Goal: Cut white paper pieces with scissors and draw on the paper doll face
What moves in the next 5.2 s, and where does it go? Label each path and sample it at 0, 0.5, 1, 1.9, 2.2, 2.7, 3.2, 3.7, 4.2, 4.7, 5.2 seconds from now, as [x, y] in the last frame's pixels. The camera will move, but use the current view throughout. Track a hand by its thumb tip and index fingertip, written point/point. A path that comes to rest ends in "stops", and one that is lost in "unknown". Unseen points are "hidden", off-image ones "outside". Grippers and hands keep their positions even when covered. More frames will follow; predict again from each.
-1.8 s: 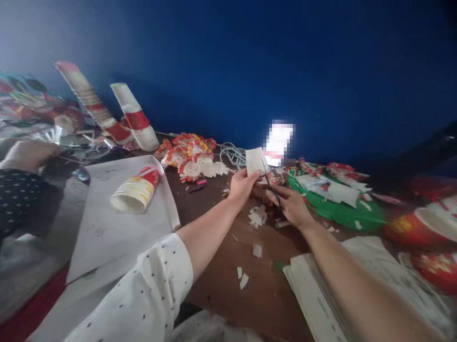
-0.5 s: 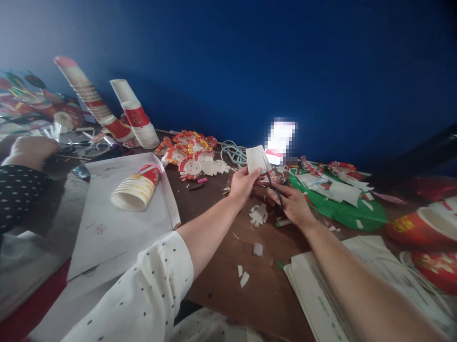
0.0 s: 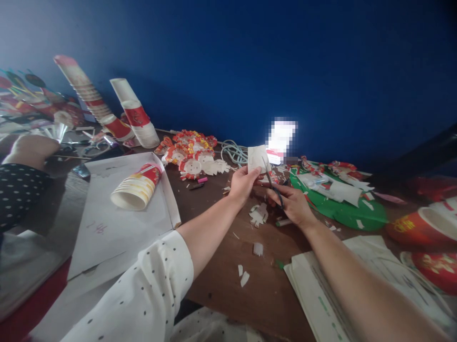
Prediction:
right hand: [268, 190]/[261, 187] [268, 192]/[265, 197] [267, 191]/[266, 198] [267, 191]/[265, 198] [267, 191]/[264, 196] [269, 191]/[268, 200] [268, 192]/[263, 195] [268, 191]/[260, 189] [269, 190]/[267, 199] [270, 189]/[266, 197] [270, 189]/[274, 203]

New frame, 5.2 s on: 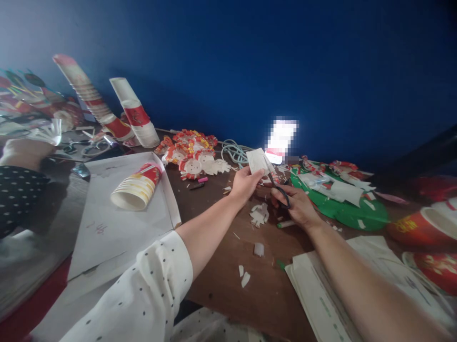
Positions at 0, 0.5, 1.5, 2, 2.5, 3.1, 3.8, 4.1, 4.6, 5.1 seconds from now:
small white paper piece: [258, 162] [257, 162] [259, 162] [260, 163] [260, 163] [260, 166] [261, 169] [262, 170] [270, 172] [270, 172]
right hand: [271, 188]/[275, 203] [271, 189]/[275, 202] [270, 190]/[270, 199] [272, 190]/[270, 197] [272, 190]/[266, 193] [272, 190]/[267, 195] [274, 188]/[274, 198] [276, 188]/[278, 200] [280, 185]/[280, 199] [281, 185]/[280, 198]

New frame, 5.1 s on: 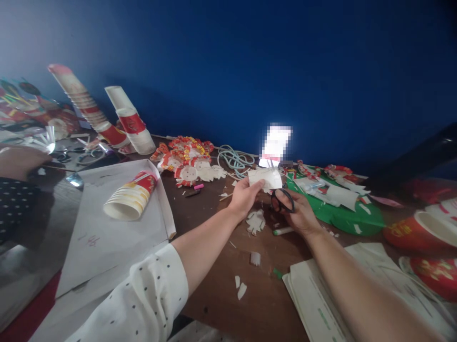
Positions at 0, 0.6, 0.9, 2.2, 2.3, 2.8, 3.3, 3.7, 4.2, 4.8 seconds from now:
small white paper piece: [266, 179] [265, 179] [265, 179] [263, 179] [263, 179] [260, 176] [258, 173] stops
left hand: [266, 179]/[263, 184] [266, 179]/[263, 184] [265, 179]/[262, 183] [264, 178]/[259, 182] [264, 178]/[260, 182] [265, 179]/[260, 177] [255, 173]/[251, 175] stops
right hand: [276, 192]/[276, 205] [276, 192]/[277, 206] [276, 192]/[279, 207] [271, 192]/[274, 203] [271, 192]/[273, 202] [278, 185]/[278, 196] [273, 192]/[265, 196] [268, 196]/[261, 192] [268, 196]/[261, 194] [268, 196]/[262, 196]

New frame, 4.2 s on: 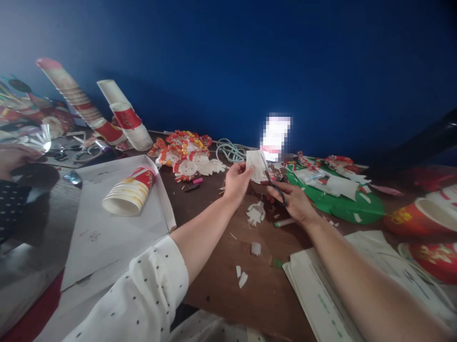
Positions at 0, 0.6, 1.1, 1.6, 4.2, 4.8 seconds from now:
left hand: [254, 166]/[251, 167] [254, 166]/[251, 167] [254, 166]/[251, 166] [253, 165]/[251, 166] [261, 173]/[256, 167] [261, 172]/[256, 167]

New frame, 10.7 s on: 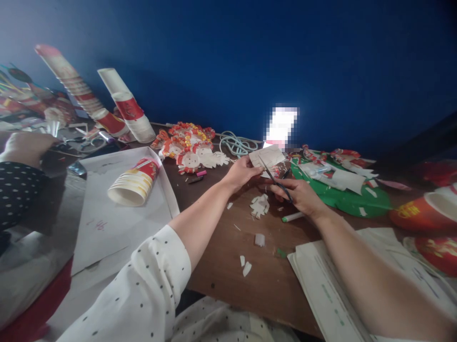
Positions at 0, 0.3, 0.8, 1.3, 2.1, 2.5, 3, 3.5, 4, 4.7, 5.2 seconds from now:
small white paper piece: [267, 158] [267, 158] [268, 158] [268, 157] [268, 158] [268, 158] [255, 148] [266, 153] [262, 160] [263, 163] [251, 153]
black-handled scissors: [275, 181] [275, 182] [275, 181] [274, 180] [275, 181] [274, 181] [274, 180] [286, 163] [280, 163] [281, 169] [288, 167]
left hand: [266, 168]/[265, 161] [267, 168]/[265, 161] [267, 167]/[263, 161] [267, 169]/[265, 161] [267, 169]/[265, 162] [262, 161]/[257, 164] [253, 156]/[249, 156] [267, 164]/[264, 160] [265, 163]/[262, 162] [268, 164]/[264, 162] [258, 157]/[254, 158]
right hand: [270, 187]/[264, 184] [271, 187]/[264, 184] [271, 188]/[264, 184] [270, 187]/[264, 184] [270, 188]/[264, 184] [270, 188]/[264, 183] [270, 189]/[264, 182] [274, 165]/[278, 160] [269, 167]/[273, 158] [271, 172]/[273, 161] [278, 166]/[280, 160]

